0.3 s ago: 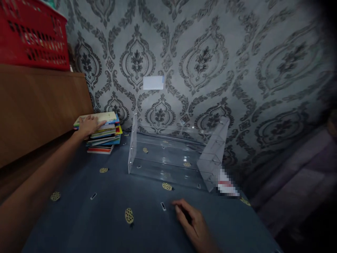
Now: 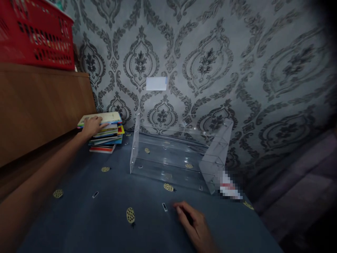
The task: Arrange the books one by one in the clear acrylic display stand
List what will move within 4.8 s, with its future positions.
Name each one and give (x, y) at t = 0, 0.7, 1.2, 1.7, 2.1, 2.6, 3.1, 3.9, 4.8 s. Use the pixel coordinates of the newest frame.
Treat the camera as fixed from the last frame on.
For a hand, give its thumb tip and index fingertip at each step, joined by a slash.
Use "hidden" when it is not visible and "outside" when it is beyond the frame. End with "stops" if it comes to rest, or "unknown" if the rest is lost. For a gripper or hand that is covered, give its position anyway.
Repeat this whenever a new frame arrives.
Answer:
cream and green paperback book: (102, 118) (98, 120) (100, 150) (100, 199) (135, 220) (150, 225) stops
left hand: (107, 122)/(102, 122) (97, 121)/(94, 122) (84, 153)/(81, 158) (94, 223)/(97, 217) outside/(137, 251) (152, 219)/(158, 208) (148, 209)/(153, 196) (137, 187)/(142, 183) (140, 201)/(151, 200)
right hand: (176, 206)/(173, 213) (175, 206)/(176, 218) (174, 207)/(174, 217) (174, 207)/(174, 219) (176, 213)/(170, 213) (164, 222)/(159, 205) (167, 220)/(161, 204) (169, 212)/(163, 204) (157, 220)/(157, 201)

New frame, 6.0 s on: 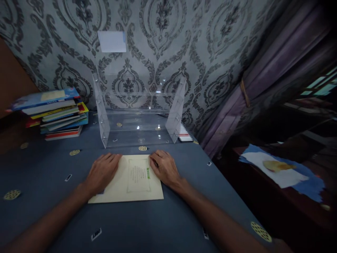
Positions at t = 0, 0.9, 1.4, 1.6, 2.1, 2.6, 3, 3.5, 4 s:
cream and green paperback book: (129, 178) (129, 178) (129, 178) (129, 178) (132, 187) (132, 193) (130, 191) stops
left hand: (117, 160)/(121, 159) (103, 163)/(107, 160) (105, 164)/(108, 161) (102, 198)/(110, 168) (103, 184)/(115, 176) (118, 175)/(122, 167) (118, 175)/(122, 166) (118, 168)/(125, 162) (146, 233)/(157, 214)
right hand: (151, 159)/(150, 162) (144, 170)/(135, 157) (146, 164)/(141, 149) (147, 163)/(142, 153) (154, 179)/(151, 173) (127, 173)/(119, 166) (136, 158)/(133, 149) (140, 158)/(137, 152) (140, 158)/(137, 152)

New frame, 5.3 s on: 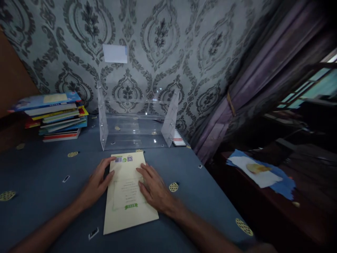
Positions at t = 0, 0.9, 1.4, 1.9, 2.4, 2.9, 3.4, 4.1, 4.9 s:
cream and green paperback book: (130, 190) (132, 189) (133, 189) (132, 185) (133, 187) (133, 186) (131, 186) (124, 180) (125, 178)
left hand: (113, 169)/(117, 158) (109, 181)/(127, 183) (114, 181)/(129, 179) (120, 188)/(130, 178) (118, 163)/(125, 160) (112, 160)/(120, 149) (112, 160)/(121, 151) (104, 161)/(106, 162) (115, 167)/(115, 170)
right hand: (141, 183)/(136, 169) (142, 182)/(138, 170) (143, 182)/(137, 171) (148, 169)/(143, 167) (150, 172)/(144, 168) (116, 173)/(111, 170) (152, 180)/(146, 170) (146, 161)/(140, 156) (119, 204)/(113, 186)

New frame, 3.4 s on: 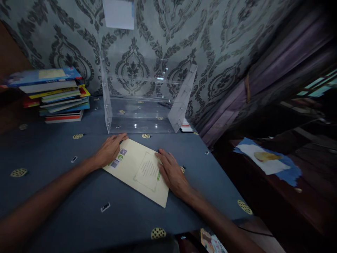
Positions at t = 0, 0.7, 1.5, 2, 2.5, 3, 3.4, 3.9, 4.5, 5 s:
cream and green paperback book: (139, 169) (131, 163) stops
left hand: (119, 144)/(127, 135) (111, 144)/(112, 145) (122, 151)/(122, 153) (140, 182)/(139, 165) (136, 179)/(143, 167) (136, 179)/(140, 169) (104, 178)/(114, 173) (101, 200)/(109, 194) (101, 202)/(110, 194) (94, 205)/(109, 197)
right hand: (159, 164)/(153, 155) (154, 146)/(147, 141) (128, 185)/(121, 169) (153, 153)/(147, 145) (153, 153)/(147, 146) (155, 154)/(150, 147) (118, 163)/(103, 159) (109, 181)/(90, 176) (114, 153)/(95, 150) (126, 150)/(112, 143)

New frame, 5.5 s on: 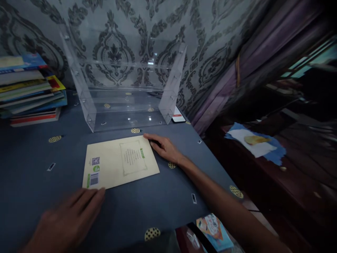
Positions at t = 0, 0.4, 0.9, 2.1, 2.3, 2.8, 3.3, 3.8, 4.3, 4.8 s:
cream and green paperback book: (120, 162) (120, 162) (120, 162) (120, 162) (120, 162) (120, 162) (120, 162) (120, 153) (123, 141) (125, 167)
left hand: (91, 204)/(107, 193) (152, 184)/(159, 173) (147, 144)/(150, 139) (83, 143)/(93, 140) (81, 144)/(92, 137) (87, 147)/(93, 142) (128, 187)/(131, 164) (108, 171)/(126, 158) (85, 131)/(92, 117) (102, 158)/(102, 151)
right hand: (152, 142)/(143, 135) (152, 142)/(143, 135) (155, 136)/(147, 128) (91, 175)/(75, 172) (96, 154)/(81, 150) (131, 144)/(121, 137) (141, 145)/(133, 139) (146, 134)/(138, 143) (144, 148)/(141, 152) (137, 155)/(139, 158)

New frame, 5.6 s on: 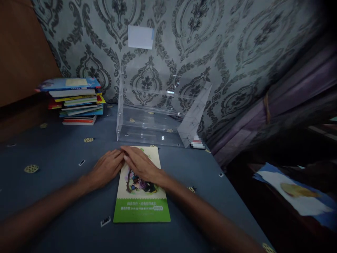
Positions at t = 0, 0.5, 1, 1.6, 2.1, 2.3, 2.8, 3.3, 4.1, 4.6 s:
left hand: (122, 160)/(128, 157) (121, 159)/(128, 156) (132, 155)/(136, 152) (150, 161)/(159, 164) (150, 192)/(169, 200) (148, 211)/(175, 230) (148, 201)/(166, 212) (129, 163)/(139, 161) (135, 166)/(143, 165) (152, 173)/(159, 166)
right hand: (126, 157)/(119, 148) (149, 154)/(145, 145) (161, 147)/(155, 142) (163, 144)/(157, 141) (162, 145)/(156, 143) (162, 145)/(156, 143) (159, 150)/(154, 145) (102, 248)/(94, 223) (164, 245)/(152, 218) (169, 245)/(158, 217)

